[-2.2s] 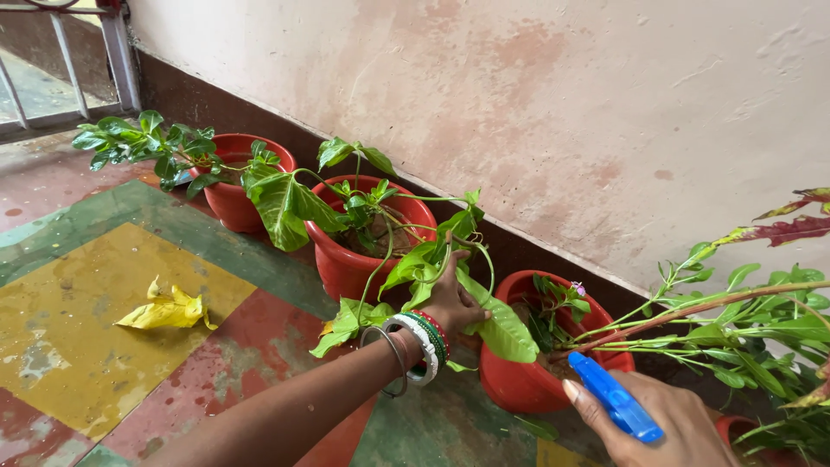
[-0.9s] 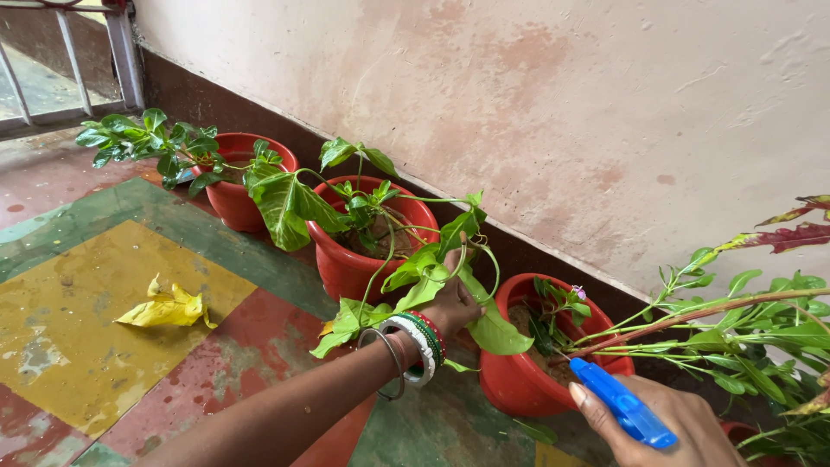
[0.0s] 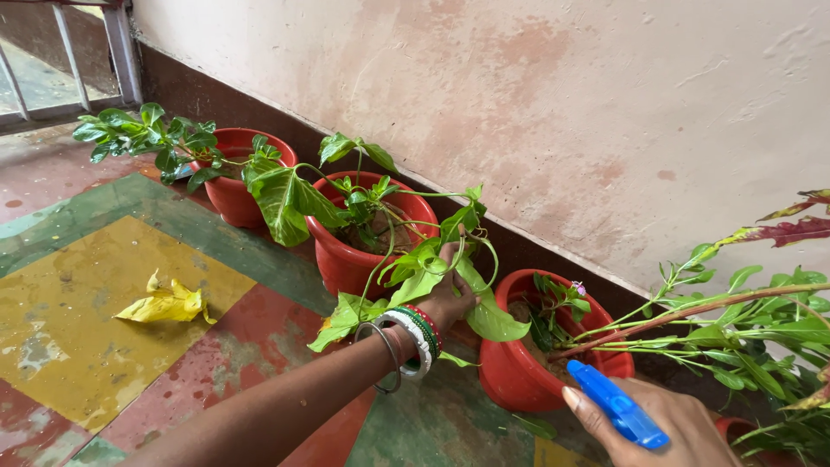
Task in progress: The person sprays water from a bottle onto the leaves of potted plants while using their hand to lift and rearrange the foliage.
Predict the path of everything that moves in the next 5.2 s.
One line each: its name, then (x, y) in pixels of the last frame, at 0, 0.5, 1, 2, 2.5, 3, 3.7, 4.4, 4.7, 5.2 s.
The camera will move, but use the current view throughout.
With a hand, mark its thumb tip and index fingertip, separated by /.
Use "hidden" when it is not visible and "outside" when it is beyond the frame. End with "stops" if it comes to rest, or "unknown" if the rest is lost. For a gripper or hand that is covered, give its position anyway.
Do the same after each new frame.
blue spray bottle: (619, 407) (614, 410) (605, 414) (606, 416) (605, 415) (607, 415) (611, 405) (598, 372) (600, 377) (624, 385)
broad-leaved vine plant: (402, 248) (402, 248) (401, 247) (403, 247) (404, 247) (403, 246) (401, 248) (411, 246) (420, 246) (418, 245)
left hand: (464, 284)/(461, 245) (464, 284)/(462, 245) (480, 301)/(471, 248) (490, 285)/(478, 265) (488, 334)/(495, 266) (481, 335)/(495, 269) (488, 349)/(496, 305) (480, 321)/(481, 285) (501, 287)/(500, 268) (498, 286)/(495, 258)
right hand: (573, 399)/(591, 405) (571, 403)/(596, 418) (560, 404)/(577, 413) (562, 409)/(588, 427) (562, 409)/(587, 427) (561, 408)/(578, 415) (561, 399)/(571, 387) (563, 376)/(565, 348) (565, 381)/(567, 356) (585, 389)/(590, 363)

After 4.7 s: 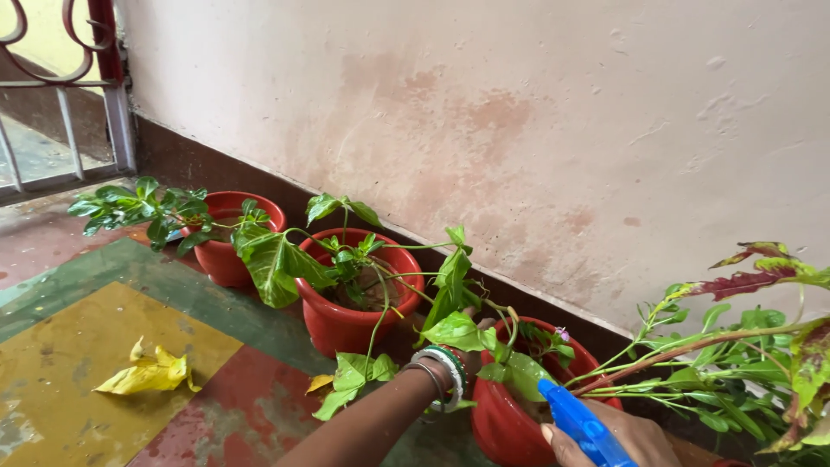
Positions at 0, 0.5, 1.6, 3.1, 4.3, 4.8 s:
blue spray bottle: (586, 427) (611, 435) (521, 384) (455, 353) (447, 357) (443, 355)
broad-leaved vine plant: (407, 298) (406, 298) (348, 249) (358, 235) stops
left hand: (488, 336)/(487, 316) (485, 335)/(481, 307) (409, 254)/(401, 226) (371, 216)/(377, 209) stops
right hand: (552, 433)/(554, 406) (573, 441)/(577, 412) (476, 342)/(474, 343) (401, 293)/(419, 309) (386, 303)/(408, 319) (389, 296)/(405, 313)

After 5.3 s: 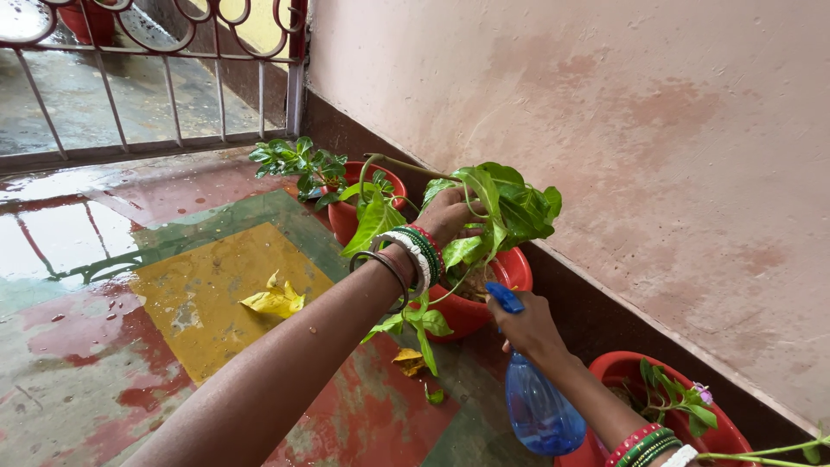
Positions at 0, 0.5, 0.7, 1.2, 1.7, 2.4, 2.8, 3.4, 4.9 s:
blue spray bottle: (534, 387) (533, 383) (539, 387) (543, 387) (548, 387) (636, 417) (676, 424) (691, 426) (616, 436)
broad-leaved vine plant: (467, 223) (467, 223) (468, 223) (468, 225) (473, 226) (481, 263) (493, 295) (497, 311) (482, 313)
left hand: (488, 201)/(495, 198) (489, 201)/(495, 198) (489, 201)/(494, 197) (487, 205)/(495, 199) (488, 212)/(496, 200) (527, 334)/(534, 308) (554, 399)/(545, 378) (620, 381)/(612, 370) (493, 306)/(512, 293)
right hand: (489, 296)/(500, 321) (491, 292)/(502, 318) (495, 293)/(503, 318) (498, 290)/(512, 321) (513, 290)/(520, 312) (591, 310)/(596, 329) (624, 292)/(628, 318) (615, 274)/(624, 303) (568, 293)/(569, 283)

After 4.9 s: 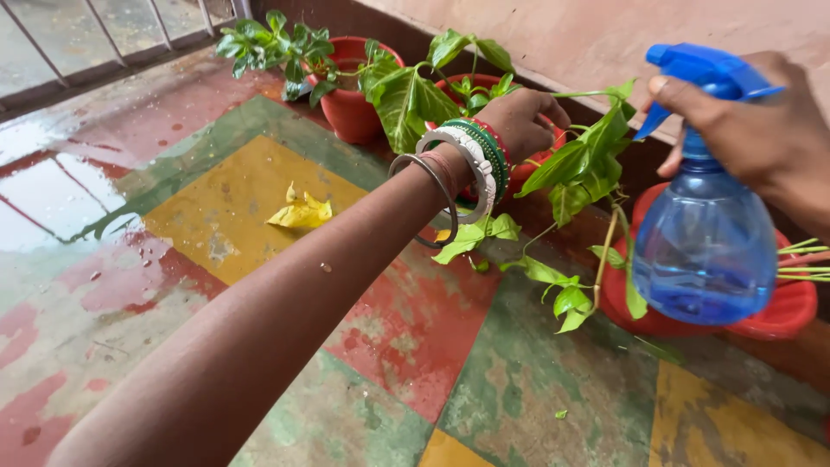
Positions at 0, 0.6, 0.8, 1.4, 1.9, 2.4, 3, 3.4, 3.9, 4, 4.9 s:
blue spray bottle: (703, 214) (629, 208) (624, 181) (609, 115) (585, 55) (579, 16) (555, 59) (597, 129) (656, 140) (674, 136) (660, 130)
broad-leaved vine plant: (525, 156) (520, 138) (531, 139) (455, 59) (455, 59) (455, 59) (455, 59) (455, 59) (504, 60) (508, 69) (544, 104)
left hand: (546, 139)/(562, 123) (520, 109)/(525, 85) (538, 114)/(524, 100) (618, 163)/(579, 93) (566, 117)/(552, 55) (544, 76)/(541, 48) (515, 78)/(545, 43) (499, 102)/(511, 92) outside outside (513, 44)/(517, 66)
right hand: (654, 85)/(647, 80) (618, 100)/(626, 110) (628, 64)/(625, 91) outside/(626, 2) (612, 24)/outside outside (548, 14)/outside (557, 69)/(571, 47) (614, 113)/(626, 104) (638, 115)/(636, 96) (605, 152)/(630, 153)

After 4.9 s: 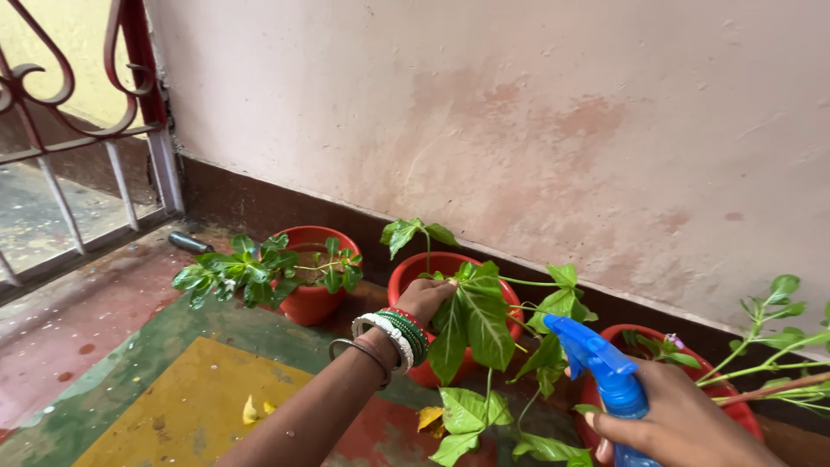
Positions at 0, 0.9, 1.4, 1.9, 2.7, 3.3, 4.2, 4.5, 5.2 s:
broad-leaved vine plant: (493, 324) (495, 316) (495, 312) stops
left hand: (455, 282)/(459, 292) (447, 266)/(462, 280) (442, 260)/(462, 263) (447, 251)/(472, 256) (444, 246)/(468, 252) (436, 243)/(459, 244) (438, 245)/(450, 252) (438, 245)/(445, 253) (442, 247)/(461, 255)
right hand: (590, 420)/(602, 406) (612, 418)/(601, 387) (609, 415)/(597, 384) (598, 417)/(593, 382) (600, 419)/(589, 382) (599, 427)/(579, 394) (596, 412)/(589, 369) (590, 409)/(586, 362) (605, 396)/(604, 355)

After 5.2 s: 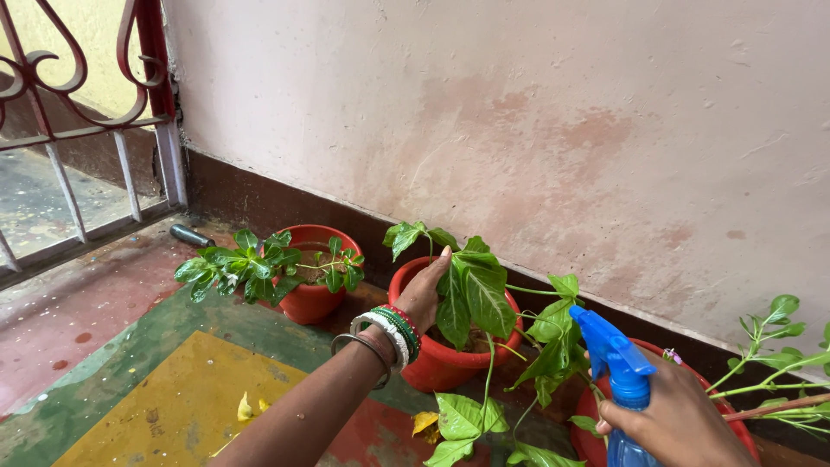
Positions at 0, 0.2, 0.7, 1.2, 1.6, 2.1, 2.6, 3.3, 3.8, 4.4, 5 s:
blue spray bottle: (626, 388) (626, 390) (620, 392) (617, 403) (620, 405) (618, 410) (622, 408) (628, 410) (633, 410) (634, 399) (633, 401)
broad-leaved vine plant: (493, 317) (493, 317) (491, 312) (487, 316) (489, 317) (488, 317) (481, 317) (477, 328) stops
left hand: (447, 250)/(465, 259) (446, 250)/(461, 260) (440, 248)/(445, 255) (435, 252)/(457, 254) (439, 252)/(464, 260) (438, 251)/(462, 262) (427, 250)/(448, 261) (441, 282)/(441, 291) (440, 282)/(440, 290) (439, 280)/(440, 288) (429, 268)/(438, 281)
right hand: (606, 407)/(605, 365) (607, 411)/(604, 375) (608, 420)/(608, 392) (610, 441)/(609, 410) (604, 441)/(598, 403) (605, 447)/(613, 420) (617, 440)/(620, 412) (616, 441)/(616, 413) (618, 441)/(613, 407) (620, 425)/(619, 401) (625, 428)/(616, 399)

